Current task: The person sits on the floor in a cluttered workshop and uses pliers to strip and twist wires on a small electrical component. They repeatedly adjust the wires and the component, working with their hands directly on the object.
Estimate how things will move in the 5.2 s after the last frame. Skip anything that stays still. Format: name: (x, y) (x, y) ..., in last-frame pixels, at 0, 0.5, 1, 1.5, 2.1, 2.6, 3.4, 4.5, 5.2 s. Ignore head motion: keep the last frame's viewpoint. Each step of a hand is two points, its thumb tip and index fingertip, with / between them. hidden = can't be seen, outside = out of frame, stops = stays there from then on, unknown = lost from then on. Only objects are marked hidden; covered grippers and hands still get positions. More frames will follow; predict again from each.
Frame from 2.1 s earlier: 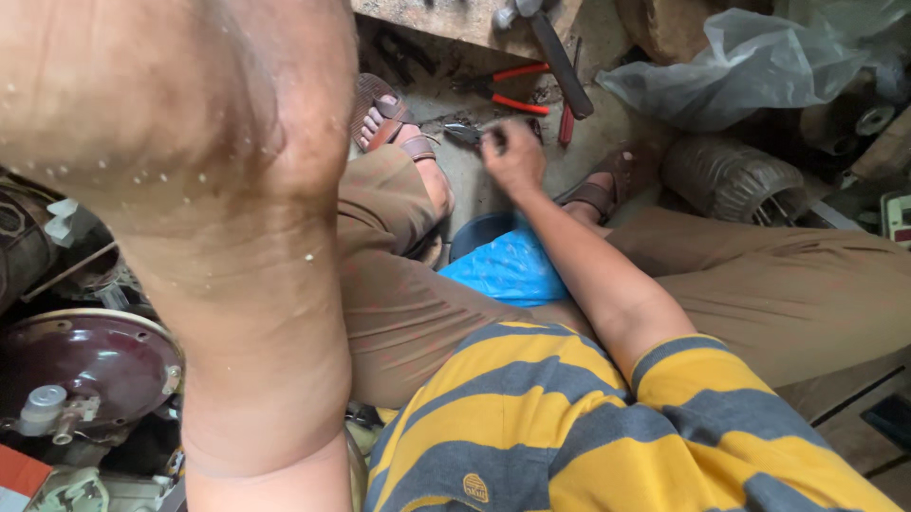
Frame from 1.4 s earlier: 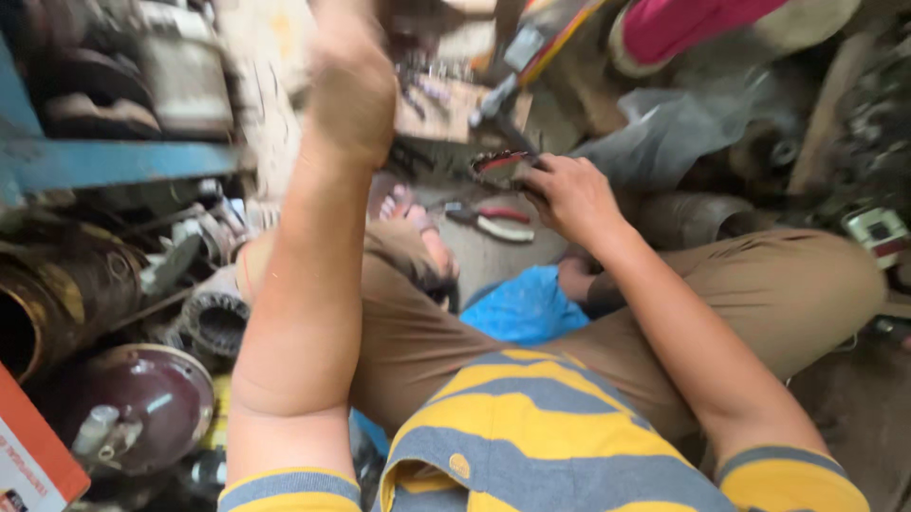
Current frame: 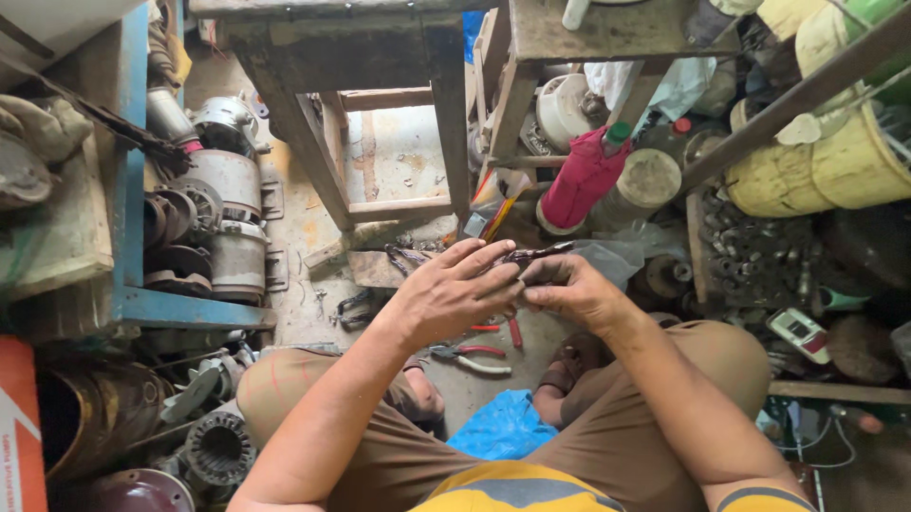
bundle of dark copper wire: (524, 260) (525, 286) (507, 292) (510, 294) (516, 275) (506, 292) (520, 276) (528, 318) (509, 273)
left hand: (493, 307)/(514, 287) (527, 338)/(516, 301) (521, 313)/(498, 285) (521, 306)/(503, 310) (503, 280)/(501, 272) (507, 303)/(495, 305) (510, 290)/(515, 318) (518, 330)/(507, 336) (507, 284)/(500, 282)
right hand: (531, 294)/(521, 286) (538, 310)/(520, 308) (521, 299)/(509, 301) (530, 295)/(515, 283) (522, 275)/(519, 266) (517, 300)/(513, 278) (528, 278)/(535, 268) (545, 309)/(547, 285) (519, 275)/(525, 261)

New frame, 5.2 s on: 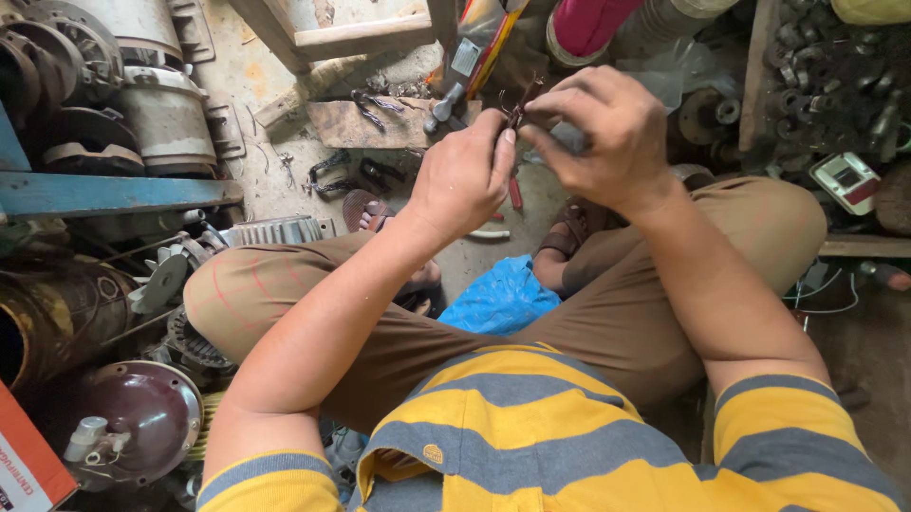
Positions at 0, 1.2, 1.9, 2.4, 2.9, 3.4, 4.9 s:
bundle of dark copper wire: (512, 121) (530, 119) (477, 85) (508, 138) (512, 139) (532, 137) (514, 107)
left hand: (510, 135)/(500, 133) (531, 161)/(520, 153) (481, 106)/(482, 98) (510, 150)/(515, 113) (521, 140)/(511, 138) (532, 159)/(524, 149) (523, 120)/(525, 106)
right hand: (527, 123)/(536, 103) (550, 83)/(541, 74) (526, 108)/(532, 82) (519, 132)/(513, 100) (523, 129)/(521, 107) (539, 133)/(533, 125) (556, 85)/(555, 63)

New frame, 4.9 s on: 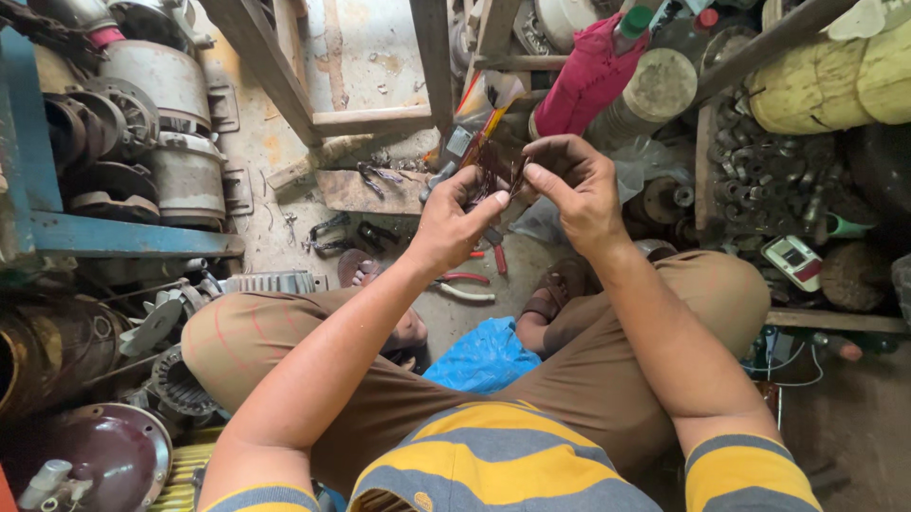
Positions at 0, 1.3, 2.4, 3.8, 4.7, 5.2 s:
bundle of dark copper wire: (497, 185) (453, 172) (468, 191) (464, 187) (472, 205) (484, 204)
left hand: (504, 196)/(506, 185) (480, 176)/(476, 171) (479, 201)/(482, 197) (496, 197)/(494, 190) (488, 226)/(482, 212) (494, 225)/(486, 207)
right hand: (531, 169)/(530, 152) (518, 190)/(534, 156) (502, 200)/(527, 163) (525, 191)/(548, 172) (499, 214)/(495, 223) (510, 214)/(509, 213)

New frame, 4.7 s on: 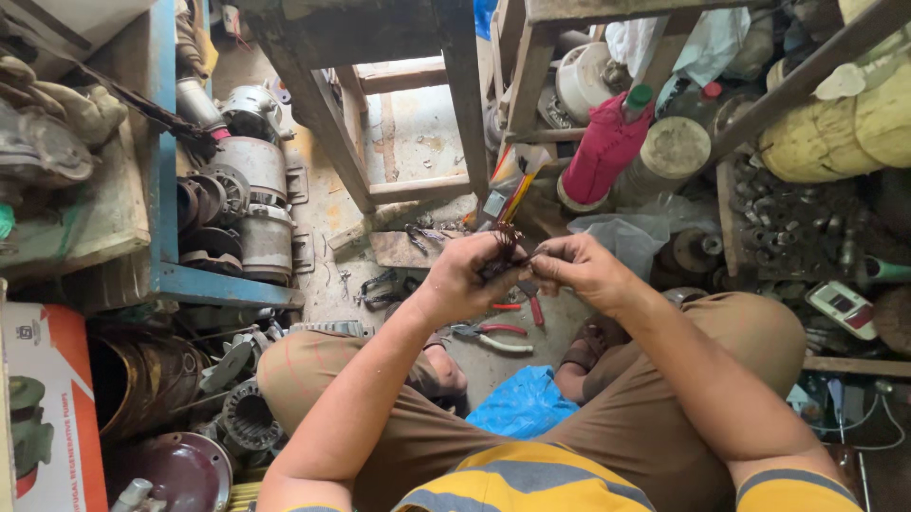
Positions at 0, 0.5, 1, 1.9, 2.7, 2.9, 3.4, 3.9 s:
bundle of dark copper wire: (505, 253) (515, 251) (506, 242) (512, 246) (530, 248) (523, 245) (507, 242) (506, 241)
left hand: (520, 270)/(514, 258) (525, 269)/(517, 253) (524, 256)/(519, 238) (526, 256)/(519, 245) (538, 253)/(532, 248) (538, 261)/(530, 259) (526, 250)/(522, 251) (514, 251)/(515, 245)
right hand: (530, 261)/(527, 270) (539, 260)/(538, 260) (546, 257)/(543, 258) (542, 240)/(544, 232) (568, 216)/(562, 226) (553, 237)/(559, 235) (541, 240)/(542, 246) (527, 265)/(527, 248)

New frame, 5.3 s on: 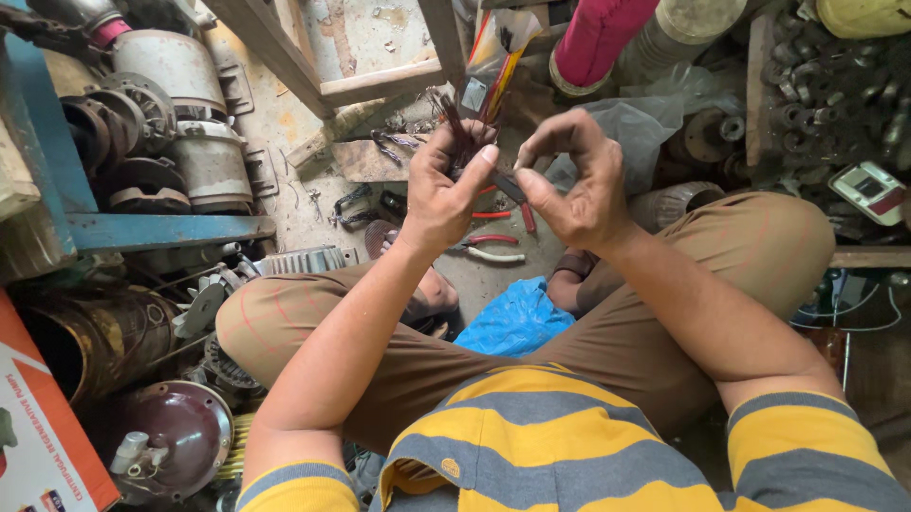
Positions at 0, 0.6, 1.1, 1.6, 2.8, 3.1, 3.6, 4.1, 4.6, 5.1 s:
bundle of dark copper wire: (464, 139) (474, 158) (454, 154) (470, 168) (473, 174) (468, 175) (456, 172) (462, 165) (465, 156) (456, 158)
left hand: (491, 153)/(488, 134) (496, 164)/(502, 150) (486, 158)/(490, 150) (504, 186)/(494, 172) (483, 181)/(492, 173) (483, 169)/(489, 170) (487, 158)/(488, 160) (500, 151)/(485, 146) (499, 149)/(494, 140) (483, 153)/(485, 140)
right hand: (520, 171)/(535, 145) (515, 155)/(538, 145) (510, 199)/(523, 171) (534, 208)/(536, 180) (504, 209)/(501, 171) (511, 188)/(513, 154) (514, 164)/(510, 148) (512, 162)/(531, 130) (505, 157)/(518, 145) (506, 153)/(543, 127)

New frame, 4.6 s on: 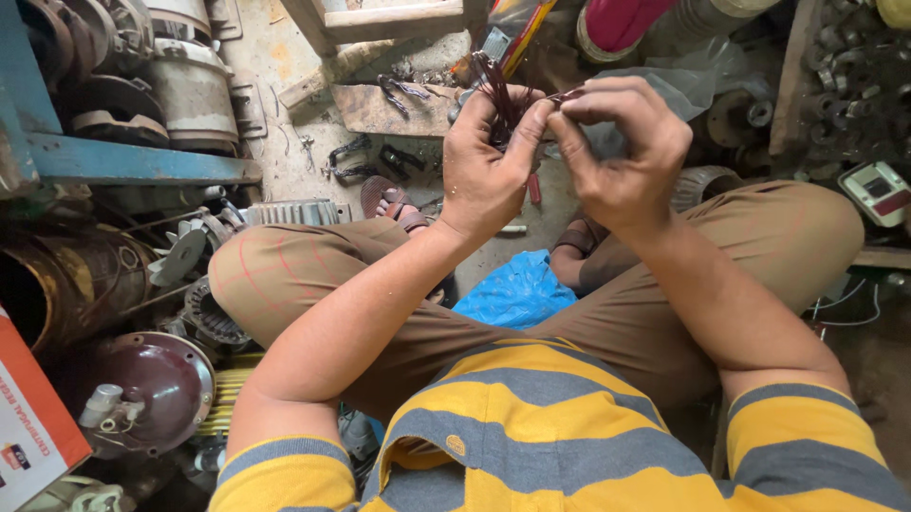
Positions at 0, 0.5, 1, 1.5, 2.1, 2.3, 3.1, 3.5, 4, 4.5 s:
bundle of dark copper wire: (505, 111) (495, 112) (501, 124) (480, 118) (502, 117) (499, 118) (485, 106) (498, 117) (514, 121) (505, 110)
left hand: (543, 107)/(536, 97) (524, 110)/(526, 95) (504, 114)/(524, 110) (474, 92)/(493, 81) (513, 133)/(525, 84) (512, 129)/(523, 98) (508, 104)/(509, 103) (527, 125)/(525, 115) (541, 131)/(544, 115) (524, 138)/(529, 119)
right hand: (551, 116)/(571, 104) (552, 112)/(600, 86) (539, 136)/(595, 129) (556, 130)/(600, 118) (539, 140)/(539, 119) (530, 130)/(532, 124) (595, 128)/(565, 95) (564, 152)/(568, 125) (575, 131)/(580, 117) (571, 162)/(570, 136)

